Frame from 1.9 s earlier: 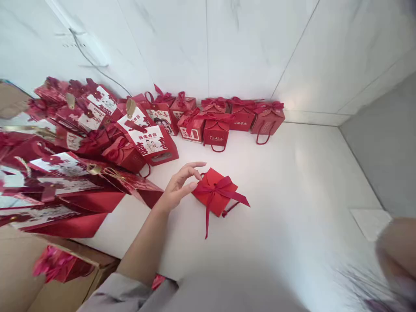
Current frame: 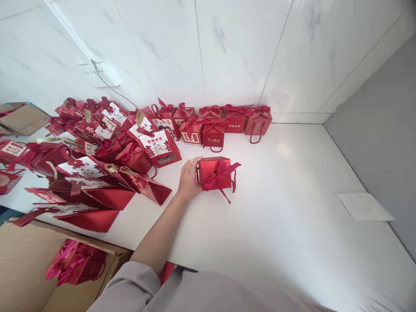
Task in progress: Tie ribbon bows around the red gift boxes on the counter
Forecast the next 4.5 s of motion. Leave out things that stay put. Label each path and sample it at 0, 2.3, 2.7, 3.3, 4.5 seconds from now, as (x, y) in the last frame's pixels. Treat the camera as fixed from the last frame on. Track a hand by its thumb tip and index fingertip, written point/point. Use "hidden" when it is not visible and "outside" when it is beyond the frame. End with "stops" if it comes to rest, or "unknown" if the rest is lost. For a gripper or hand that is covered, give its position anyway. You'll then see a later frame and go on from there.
red gift box with ribbon bow: (215, 174) (205, 165) (212, 173) (215, 177) (214, 176)
left hand: (209, 183)/(201, 158) (202, 170)/(199, 161) (205, 189)/(204, 160) (209, 171)/(210, 171) (204, 179)/(201, 179)

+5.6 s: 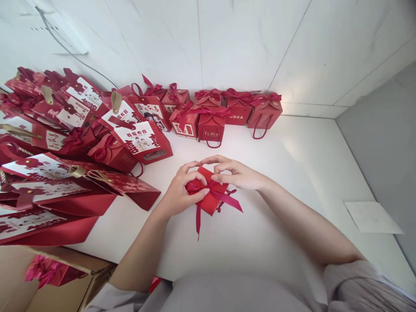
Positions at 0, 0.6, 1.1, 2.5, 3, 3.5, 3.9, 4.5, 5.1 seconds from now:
red gift box with ribbon bow: (209, 191) (211, 185) (215, 179) (219, 177) (219, 178) (217, 180) (217, 183) (217, 187) (208, 186)
left hand: (207, 189)/(206, 183) (200, 187)/(210, 208) (206, 188)/(207, 198) (207, 183)/(206, 193) (204, 182)/(204, 192) (202, 198)/(200, 204) (196, 175)/(192, 167) (200, 177)/(200, 189) (193, 175)/(190, 188)
right hand: (213, 178)/(224, 185) (221, 179)/(226, 187) (227, 170)/(229, 180) (229, 164)/(235, 175) (229, 164)/(240, 174) (226, 164)/(230, 175) (226, 176)/(223, 177) (225, 167)/(228, 179) (218, 171)/(224, 181)

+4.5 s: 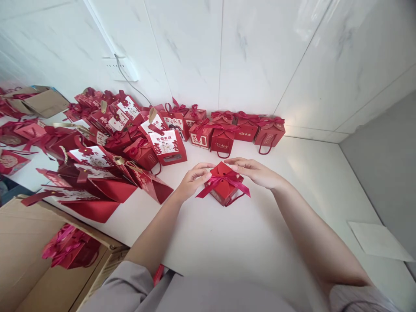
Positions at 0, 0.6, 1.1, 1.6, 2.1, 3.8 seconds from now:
red gift box with ribbon bow: (224, 184) (216, 183) (215, 181) (209, 185) (209, 189) outside
left hand: (211, 174)/(210, 185) (205, 173)/(201, 184) (204, 173)/(201, 183) (200, 163)/(198, 174) (201, 170)/(201, 169) outside
right hand: (232, 166)/(234, 178) (226, 171)/(230, 181) (227, 172)/(230, 182) (225, 170)/(213, 176) (223, 170)/(214, 174) (229, 203)/(224, 206)

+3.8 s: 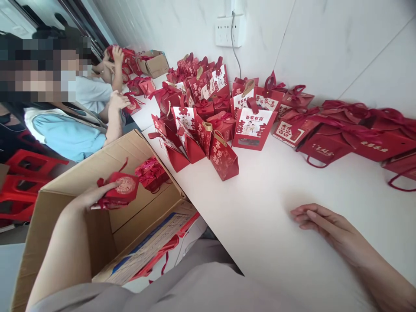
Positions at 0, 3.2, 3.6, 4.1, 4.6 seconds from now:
left hand: (125, 181)/(119, 186) (278, 190)/(291, 171) unknown

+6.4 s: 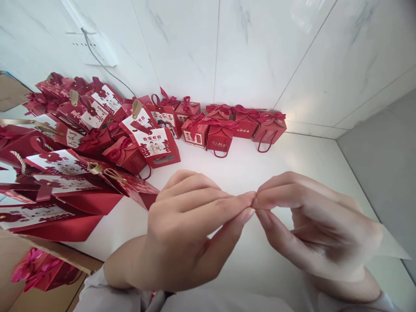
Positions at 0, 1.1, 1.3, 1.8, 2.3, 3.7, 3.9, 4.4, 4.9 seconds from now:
red gift box with ribbon and gold lettering: (220, 137) (218, 141) (218, 170) (219, 200) (215, 198) (220, 199) stops
left hand: (243, 209)/(274, 211) (180, 158)/(185, 152) (164, 153)/(169, 144) (196, 182)/(185, 184) (195, 188)/(190, 202) (152, 163)/(149, 166) (190, 172)/(187, 163) (207, 190)/(212, 188) (206, 183)/(194, 196)
right hand: (261, 212)/(255, 214) (217, 146)/(221, 120) (223, 170)/(218, 140) (235, 174)/(227, 167) (243, 185)/(235, 170) (313, 178)/(313, 182) (282, 169)/(273, 168) (239, 193)/(229, 185) (233, 191)/(231, 196)

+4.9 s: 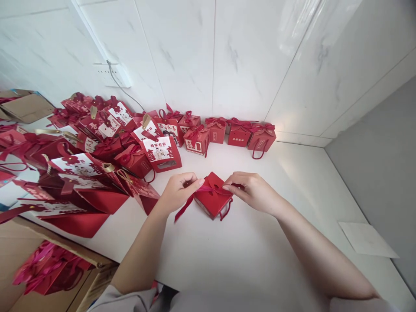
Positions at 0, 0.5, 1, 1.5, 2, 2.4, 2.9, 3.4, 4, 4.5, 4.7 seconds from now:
left hand: (203, 180)/(193, 192) (193, 187)/(191, 195) (203, 188)/(196, 194) (202, 185)/(187, 194) (194, 202)/(192, 206) (206, 200)/(205, 201) (213, 192)/(212, 194) (216, 185)/(216, 189) (219, 191)/(221, 191) (213, 192)/(214, 190) (205, 191)/(203, 195)
right hand: (226, 187)/(225, 192) (224, 192)/(230, 191) (220, 196)/(221, 196) (231, 194)/(219, 173) (231, 191)/(221, 174) (230, 191)/(222, 177) (233, 195)/(233, 199) (229, 185)/(225, 188) (223, 188)/(215, 191) (233, 187)/(233, 190) (235, 182)/(239, 195)

